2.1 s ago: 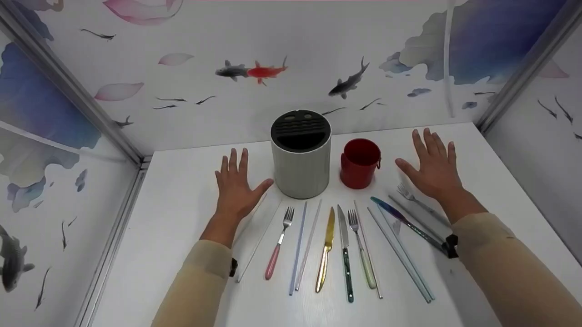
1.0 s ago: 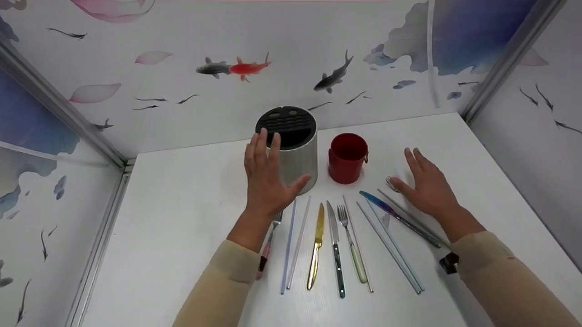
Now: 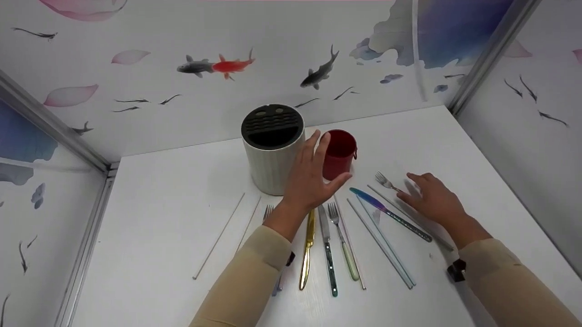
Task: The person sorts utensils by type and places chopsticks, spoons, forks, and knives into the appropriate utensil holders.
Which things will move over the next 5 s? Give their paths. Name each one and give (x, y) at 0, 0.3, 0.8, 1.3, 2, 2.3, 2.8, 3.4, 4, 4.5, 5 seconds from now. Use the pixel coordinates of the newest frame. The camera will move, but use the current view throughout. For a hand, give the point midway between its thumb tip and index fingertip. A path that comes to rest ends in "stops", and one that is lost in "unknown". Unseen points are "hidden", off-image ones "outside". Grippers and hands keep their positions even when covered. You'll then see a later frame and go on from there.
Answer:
fork with light blue handle: (398, 190) (398, 190) (398, 190) (398, 190) (401, 193) (402, 192) (399, 188) (399, 178) (393, 162) (398, 142) (391, 132)
left hand: (343, 156) (341, 154) (339, 150) (337, 145) (343, 146) stops
right hand: (405, 186) (406, 190) (408, 197) (409, 202) (412, 204) (412, 204) (408, 200) (403, 188) (394, 168) (395, 147) (385, 136)

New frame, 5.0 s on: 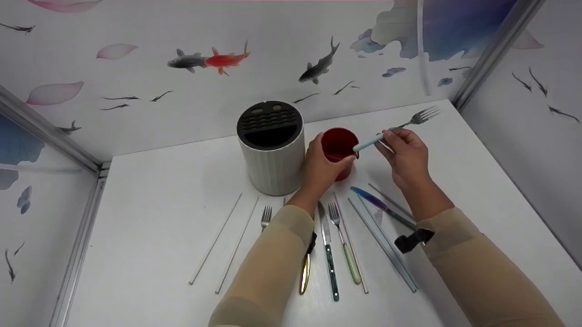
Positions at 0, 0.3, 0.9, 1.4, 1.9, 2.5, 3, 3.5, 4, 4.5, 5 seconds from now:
fork with light blue handle: (395, 130) (389, 132) (371, 134) (362, 140) (357, 143) (351, 140) stops
right hand: (389, 134) (381, 136) (366, 140) (359, 145) (358, 147) (360, 148) (364, 148) (376, 150) (388, 162) (399, 175) (396, 193)

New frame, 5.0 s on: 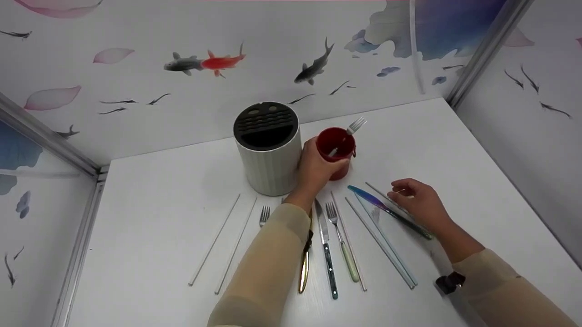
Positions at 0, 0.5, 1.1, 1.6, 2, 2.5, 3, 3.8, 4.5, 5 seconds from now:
iridescent knife with dark handle: (388, 211) (388, 211) (389, 211) (389, 212) (389, 212) (388, 213) (386, 209) (383, 192) (392, 162) (389, 140)
right hand: (393, 191) (391, 204) (390, 215) (392, 215) (392, 215) (392, 217) (389, 214) (384, 195) (390, 166) (387, 142)

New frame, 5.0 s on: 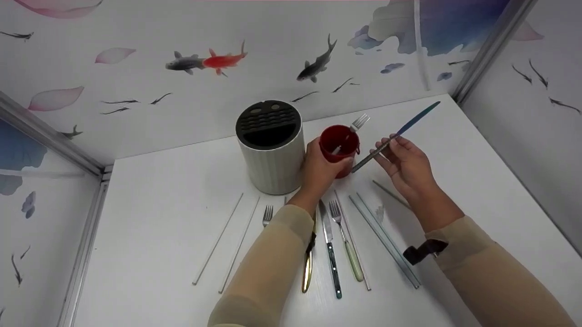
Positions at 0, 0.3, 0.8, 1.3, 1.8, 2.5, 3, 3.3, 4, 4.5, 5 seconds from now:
iridescent knife with dark handle: (394, 138) (397, 127) (388, 121) (375, 124) (364, 130) (357, 133) (351, 133) stops
left hand: (341, 148) (339, 149) (339, 150) (335, 154) (312, 152) (258, 146) (260, 143) (260, 140) (258, 134) (258, 132) (261, 139)
right hand: (391, 140) (391, 132) (384, 126) (373, 129) (363, 134) (363, 138) (364, 142) (365, 145) (376, 153) (393, 157) (403, 163)

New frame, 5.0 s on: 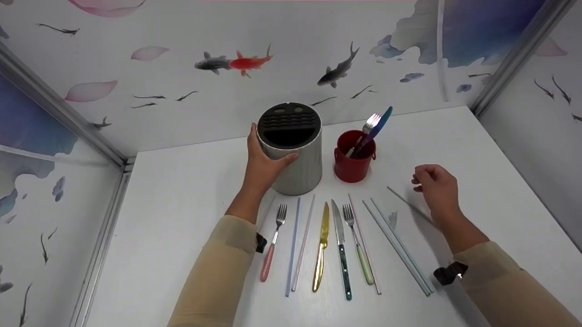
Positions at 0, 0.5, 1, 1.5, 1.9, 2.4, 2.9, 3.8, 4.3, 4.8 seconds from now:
left hand: (281, 139) (282, 154) (283, 167) (285, 172) (289, 174) (288, 172) stops
right hand: (419, 170) (425, 184) (430, 191) (438, 195) (435, 200) (426, 213) (429, 220) stops

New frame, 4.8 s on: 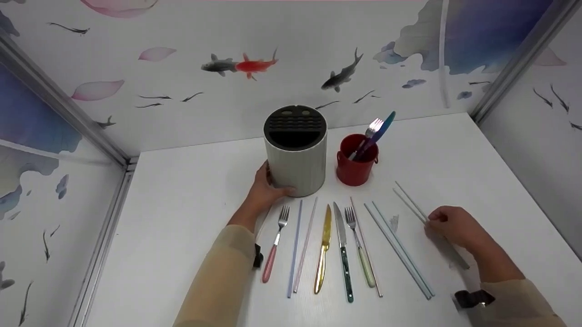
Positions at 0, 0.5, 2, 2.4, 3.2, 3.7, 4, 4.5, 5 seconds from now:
pale green chopstick: (430, 223) (430, 215) (416, 177) (411, 167) (392, 137) (382, 122) (374, 121) (368, 118) (362, 114)
right hand: (431, 224) (429, 215) (415, 180) (411, 167) (390, 143) (376, 130) (371, 125) (363, 122) (355, 119)

